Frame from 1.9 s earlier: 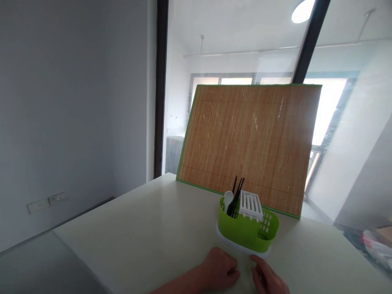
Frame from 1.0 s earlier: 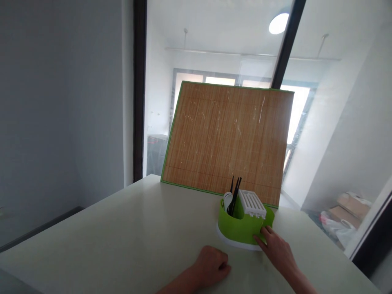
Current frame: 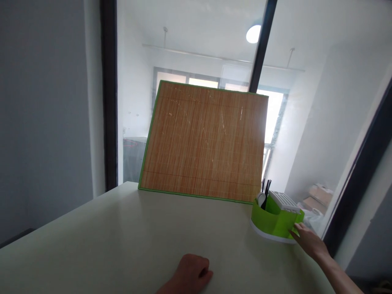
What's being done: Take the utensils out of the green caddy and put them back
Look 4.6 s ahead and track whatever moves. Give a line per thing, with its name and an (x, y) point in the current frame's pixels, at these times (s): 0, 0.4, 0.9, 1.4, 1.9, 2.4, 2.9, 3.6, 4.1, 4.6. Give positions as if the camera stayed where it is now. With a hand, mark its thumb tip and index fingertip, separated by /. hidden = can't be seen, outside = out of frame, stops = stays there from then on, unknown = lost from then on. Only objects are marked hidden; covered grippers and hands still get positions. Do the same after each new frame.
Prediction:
green utensil caddy: (276, 220) (276, 219) (276, 219) (276, 219) (276, 219) (276, 219) (278, 220) (232, 227) (219, 234) (220, 234)
white plastic spoons: (261, 200) (261, 200) (261, 200) (261, 200) (261, 200) (261, 200) (261, 200) (261, 200) (261, 200) (208, 210)
left hand: (208, 274)/(203, 278) (209, 273)/(203, 278) (208, 272)/(202, 278) (208, 271)/(202, 277) (210, 250)/(201, 258) (255, 206)/(253, 201) (266, 215)/(262, 212) (214, 223)/(211, 220) (197, 227)/(195, 222) (206, 214)/(207, 199)
right hand: (291, 230)/(292, 228) (277, 244)/(278, 244) (216, 269)/(217, 270) (216, 268)/(216, 269) (214, 270)/(214, 267) (212, 270)/(212, 266) (210, 268)/(210, 265) (214, 279)/(212, 277) (216, 280)/(215, 283) (216, 280)/(216, 285)

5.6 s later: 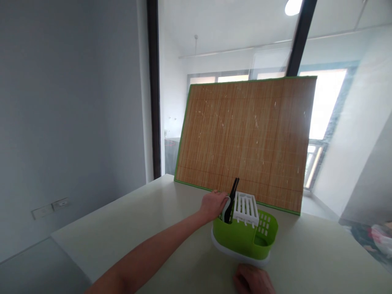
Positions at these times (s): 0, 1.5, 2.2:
white plastic spoons: (225, 208) (130, 249) (134, 248)
left hand: (228, 198)/(225, 200) (157, 221)/(152, 225) (166, 199)/(162, 204)

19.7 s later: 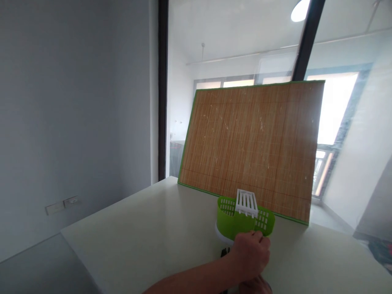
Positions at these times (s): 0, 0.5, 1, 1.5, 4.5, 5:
green utensil caddy: (244, 222) (244, 222) (245, 223) (253, 229) (260, 237) (260, 237)
black chopsticks: (225, 255) (224, 269) (222, 273) (222, 273) (209, 262) (208, 252)
left hand: (266, 253)/(263, 249) (224, 271)/(218, 276) (229, 218)/(228, 208) (241, 226)/(238, 220) (222, 250)/(224, 244) (221, 232)/(222, 225)

